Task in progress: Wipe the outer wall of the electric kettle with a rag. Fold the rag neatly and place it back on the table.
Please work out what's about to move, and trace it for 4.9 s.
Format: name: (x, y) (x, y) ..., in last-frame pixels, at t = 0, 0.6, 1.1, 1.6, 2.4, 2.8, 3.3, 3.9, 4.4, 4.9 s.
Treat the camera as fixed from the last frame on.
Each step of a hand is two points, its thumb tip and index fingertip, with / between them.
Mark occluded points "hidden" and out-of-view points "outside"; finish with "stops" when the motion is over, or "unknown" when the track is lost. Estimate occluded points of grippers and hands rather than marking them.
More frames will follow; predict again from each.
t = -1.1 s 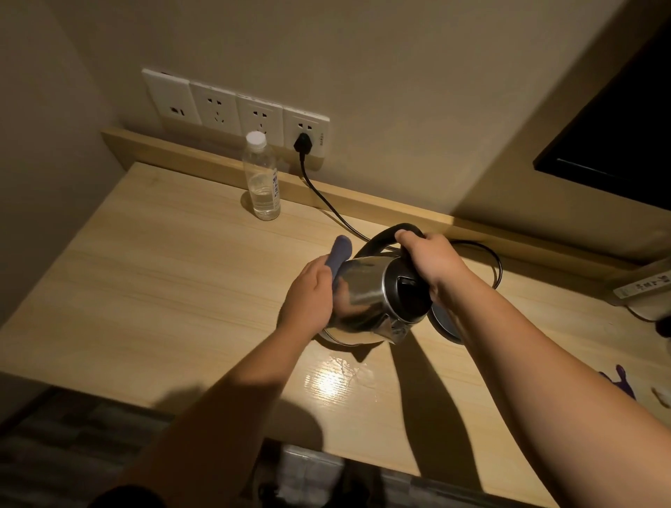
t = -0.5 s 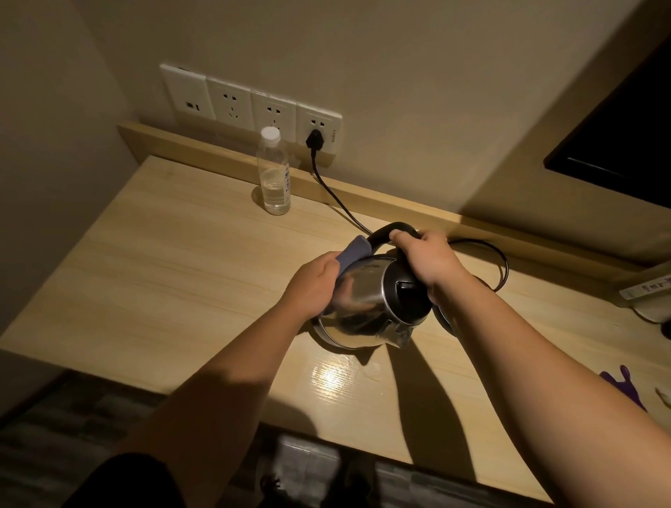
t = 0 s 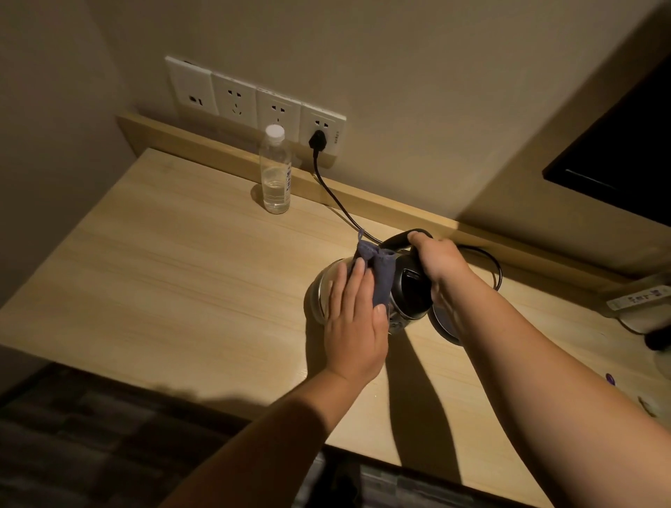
stainless steel electric kettle: (384, 290) (367, 286) (354, 285) (388, 290) (404, 290) stops
dark blue rag: (377, 274) (315, 280) (303, 299) (279, 304) (270, 366) (309, 365) (308, 350) (246, 323) (263, 314) (257, 344)
left hand: (374, 301)/(363, 263) (317, 295)/(305, 274) (290, 292)/(306, 302) (265, 290)/(283, 290) (276, 364)/(299, 353) (285, 355)/(299, 346) (273, 356)/(280, 338) (207, 308)/(218, 304) (203, 315)/(222, 308) (211, 373)/(217, 347)
right hand: (407, 232)/(411, 245) (399, 232)/(403, 242) (390, 230)/(393, 239) (438, 252)/(440, 260) (312, 345)/(301, 293) (328, 364)/(330, 351) (358, 343)/(350, 330) (283, 331)/(283, 323) (308, 335)/(302, 321) (272, 385)/(285, 379)

